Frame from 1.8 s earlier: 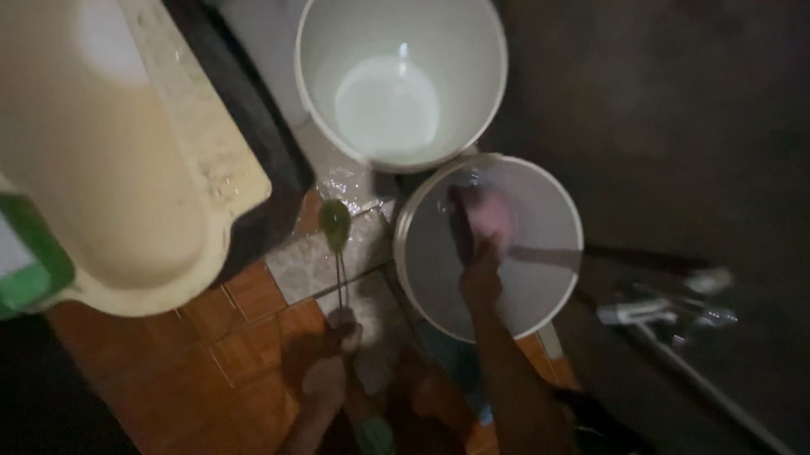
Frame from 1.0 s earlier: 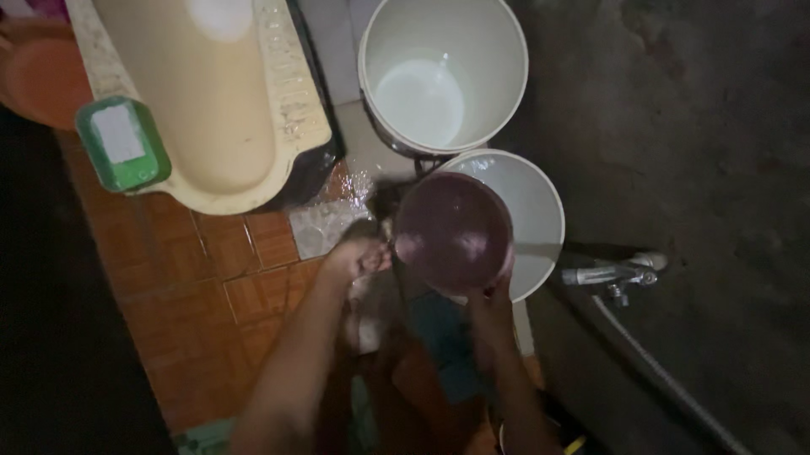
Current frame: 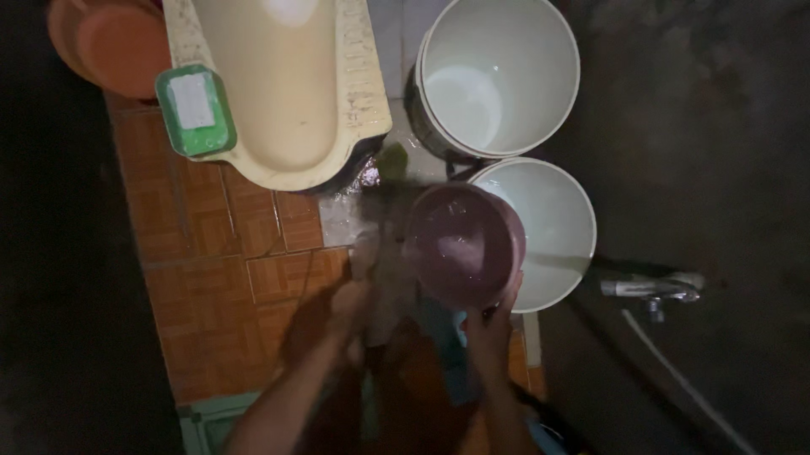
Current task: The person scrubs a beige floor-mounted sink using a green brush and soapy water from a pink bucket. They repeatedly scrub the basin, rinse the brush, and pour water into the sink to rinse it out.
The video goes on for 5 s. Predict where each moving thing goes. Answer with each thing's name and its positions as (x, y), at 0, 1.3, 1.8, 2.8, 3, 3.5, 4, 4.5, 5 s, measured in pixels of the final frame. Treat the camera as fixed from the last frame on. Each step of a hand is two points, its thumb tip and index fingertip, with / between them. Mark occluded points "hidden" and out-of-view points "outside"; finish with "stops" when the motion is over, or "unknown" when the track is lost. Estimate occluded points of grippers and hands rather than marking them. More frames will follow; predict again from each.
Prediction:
pink plastic water dipper: (463, 248) (438, 216) (419, 166) (490, 217) (519, 202) (502, 201) (488, 204) (474, 208) (384, 186)
green long-handled scrub brush: (391, 167) hidden (345, 175) (338, 189) (316, 194) (361, 172) (415, 152) (322, 192) (311, 188)
left hand: (377, 288)/(377, 291) (316, 284)/(317, 282) (279, 300)/(296, 289) (328, 244)/(336, 241) (327, 249)/(337, 244) (362, 252)/(371, 249) (410, 236)/(422, 234) (343, 280)/(352, 292) (322, 228)/(336, 240)
right hand: (470, 293)/(524, 272) (437, 264)/(497, 245) (410, 215)/(470, 188) (467, 258)/(531, 253) (487, 242)/(550, 249) (490, 240)/(518, 212) (488, 227)/(509, 221) (496, 248)/(500, 231) (410, 216)/(418, 199)

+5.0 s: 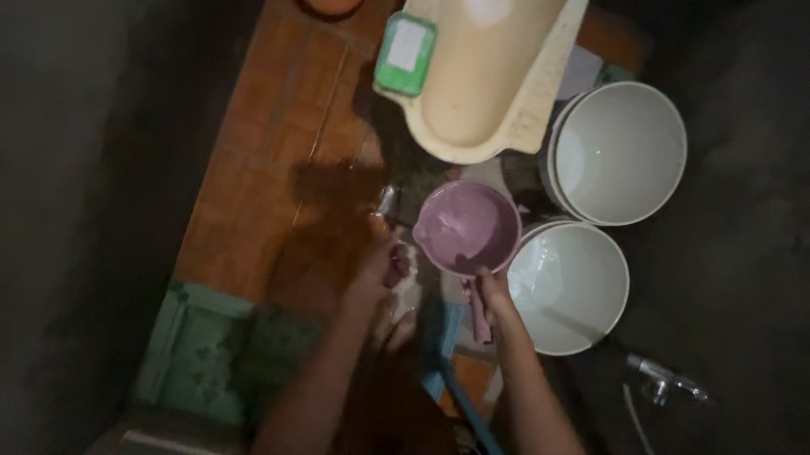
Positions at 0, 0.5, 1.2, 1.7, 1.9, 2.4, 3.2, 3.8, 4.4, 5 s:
pink plastic water dipper: (467, 230) (442, 252) (399, 275) (412, 263) (411, 247) (404, 262) (414, 284) (410, 270) (419, 273) (403, 293)
green long-handled scrub brush: (411, 196) (400, 182) (423, 175) (385, 146) (404, 191) (402, 216) (399, 232) (403, 209) (394, 216) (398, 211)
left hand: (399, 231)/(403, 247) (390, 216)/(402, 225) (351, 224)/(347, 214) (337, 215)/(330, 208) (338, 216)/(331, 210) (335, 218)/(328, 211) (336, 227)/(327, 225) (344, 216)/(333, 217) (329, 239)/(320, 237) (330, 218)/(319, 217)
right hand: (476, 266)/(485, 256) (445, 293)/(430, 296) (383, 306)/(389, 302) (395, 298)/(405, 295) (395, 279)/(414, 281) (386, 287)/(415, 298) (386, 300)/(418, 329) (379, 286)/(420, 309) (387, 283)/(423, 314) (372, 307)/(401, 334)

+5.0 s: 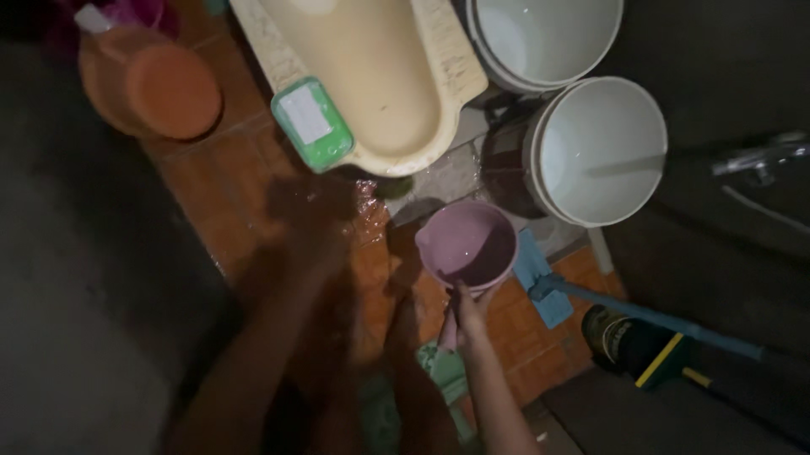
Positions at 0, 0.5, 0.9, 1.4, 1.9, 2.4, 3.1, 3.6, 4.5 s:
pink plastic water dipper: (467, 246) (466, 227) (470, 209) (595, 129) (600, 123) (599, 92) outside outside outside
green long-handled scrub brush: (394, 187) (380, 190) (418, 194) (491, 106) (505, 83) (500, 86) outside outside hidden
left hand: (352, 249)/(344, 258) (348, 253)/(348, 263) (374, 259)/(372, 266) (475, 180)/(482, 184) (483, 179)/(484, 174) (491, 202)/(486, 193) outside outside outside
right hand: (458, 283)/(497, 275) (452, 263)/(507, 248) (449, 261)/(485, 231) (550, 169)/(618, 164) (576, 152)/(615, 128) (620, 114)/(609, 120) outside outside outside

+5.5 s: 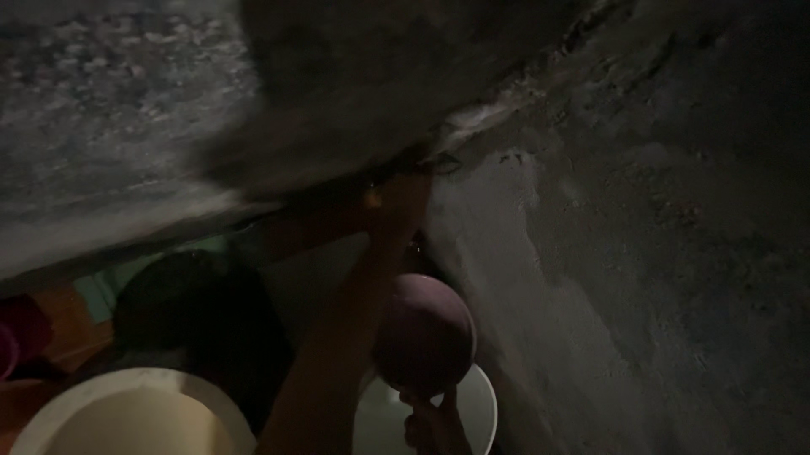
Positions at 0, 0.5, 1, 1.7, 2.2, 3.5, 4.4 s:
pink plastic water dipper: (421, 336) (422, 324) (422, 318) (409, 324) (424, 316) outside outside
green long-handled scrub brush: hidden hidden (417, 239) (408, 238) hidden (374, 285) (374, 285)
left hand: (422, 178)/(391, 162) (425, 175)/(400, 158) (419, 182)/(401, 167) (411, 175)/(399, 162) (430, 158)/(421, 149) outside outside
right hand: (410, 388)/(444, 371) (410, 374)/(445, 363) (412, 369)/(449, 360) (400, 383)/(435, 360) (416, 371)/(449, 352) outside outside

